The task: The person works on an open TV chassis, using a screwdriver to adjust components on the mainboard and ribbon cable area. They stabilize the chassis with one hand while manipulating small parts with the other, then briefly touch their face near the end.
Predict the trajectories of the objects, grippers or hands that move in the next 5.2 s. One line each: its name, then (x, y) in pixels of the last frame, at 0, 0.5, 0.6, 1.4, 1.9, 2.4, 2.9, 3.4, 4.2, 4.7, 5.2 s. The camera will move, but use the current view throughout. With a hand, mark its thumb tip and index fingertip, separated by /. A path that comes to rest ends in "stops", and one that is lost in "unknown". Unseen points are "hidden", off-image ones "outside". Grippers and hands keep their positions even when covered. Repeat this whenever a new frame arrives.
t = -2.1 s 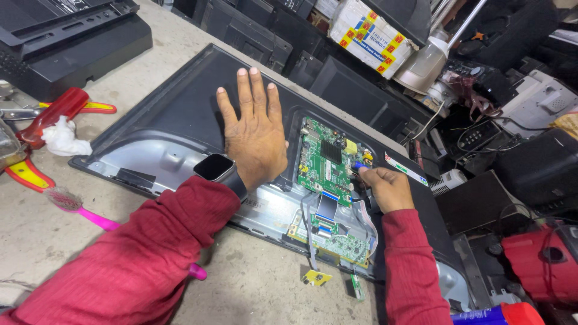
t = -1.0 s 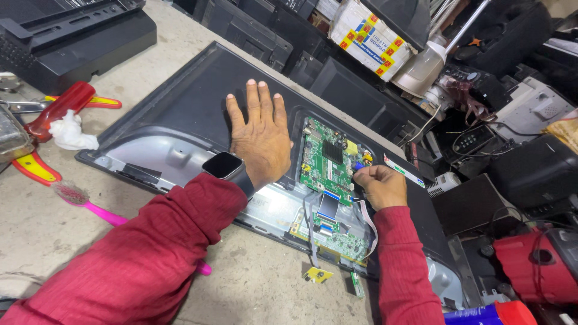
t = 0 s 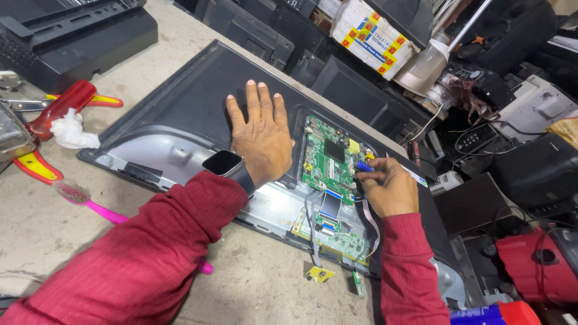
small thin metal tool: (357, 175) (365, 177) (371, 176) (359, 178) (369, 174) (357, 177) (354, 178) (374, 174) (353, 180) (349, 180) (374, 175)
right hand: (371, 182)/(373, 168) (373, 178)/(373, 173) (379, 176)/(377, 172) (363, 181)/(364, 176) (376, 175)/(375, 171) (373, 178)/(365, 174) (367, 185)/(368, 167) (386, 179)/(385, 169) (365, 183)/(363, 172) (363, 178)/(368, 167) (388, 173)/(389, 168)

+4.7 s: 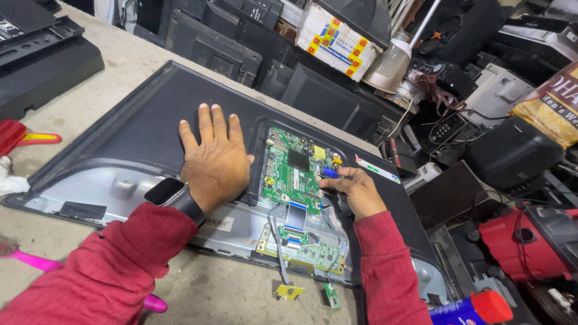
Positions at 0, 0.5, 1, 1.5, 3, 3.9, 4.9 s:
small thin metal tool: (321, 185) (344, 177) (348, 169) (332, 167) hidden hidden hidden
right hand: (334, 182)/(338, 170) (358, 174)/(358, 168) (361, 164)/(358, 159) (342, 177)/(340, 166) (353, 160)/(360, 152) (344, 165)/(354, 135) (343, 159)/(359, 147)

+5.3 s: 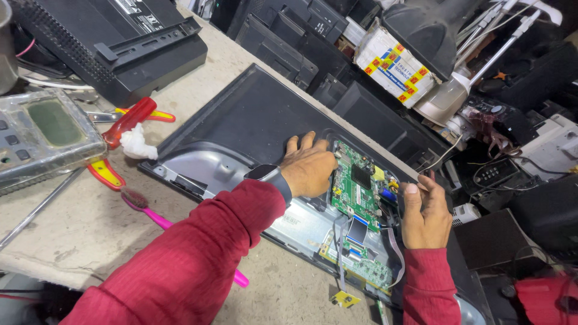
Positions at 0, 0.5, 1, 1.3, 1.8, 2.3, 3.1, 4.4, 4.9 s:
left hand: (321, 181)/(334, 171) (322, 181)/(328, 164) (334, 203)/(334, 143) (334, 203)/(334, 142) (334, 206)/(332, 141) (330, 206)/(324, 135) (331, 206)/(315, 140) (334, 205)/(329, 146) (334, 204)/(328, 145)
right hand: (410, 186)/(421, 179) (417, 186)/(421, 179) (412, 188)/(420, 178) (411, 188)/(420, 178) (412, 187)/(421, 179) (412, 202)/(427, 188) (404, 204)/(415, 197) (383, 223)/(374, 187) (400, 211)/(400, 175)

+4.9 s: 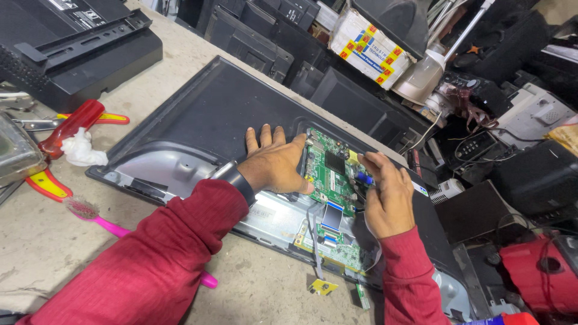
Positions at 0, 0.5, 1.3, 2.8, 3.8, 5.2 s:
left hand: (310, 192)/(300, 133) (311, 192)/(300, 135) (311, 192)/(297, 133) (314, 194)/(290, 124) (312, 130)/(302, 110) (289, 150)/(294, 122)
right hand: (376, 192)/(372, 156) (368, 183)/(361, 160) (371, 187)/(367, 161) (381, 153)/(394, 147) (450, 147)/(419, 156) (333, 196)/(337, 180)

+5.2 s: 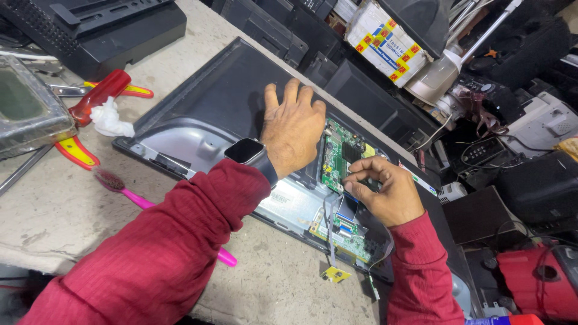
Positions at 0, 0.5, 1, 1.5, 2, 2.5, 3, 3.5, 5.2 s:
left hand: (306, 139)/(314, 111) (304, 143)/(312, 113) (305, 141)/(313, 110) (304, 142)/(312, 111) (351, 118)/(337, 115) (418, 95)/(407, 78) unknown
right hand: (347, 188)/(352, 172) (345, 190)/(350, 176) (346, 188)/(357, 170) (346, 189)/(358, 171) (390, 159)/(403, 155) (375, 153)/(377, 156) (373, 151)/(383, 149) (369, 154)/(383, 148) (381, 158)/(387, 159)

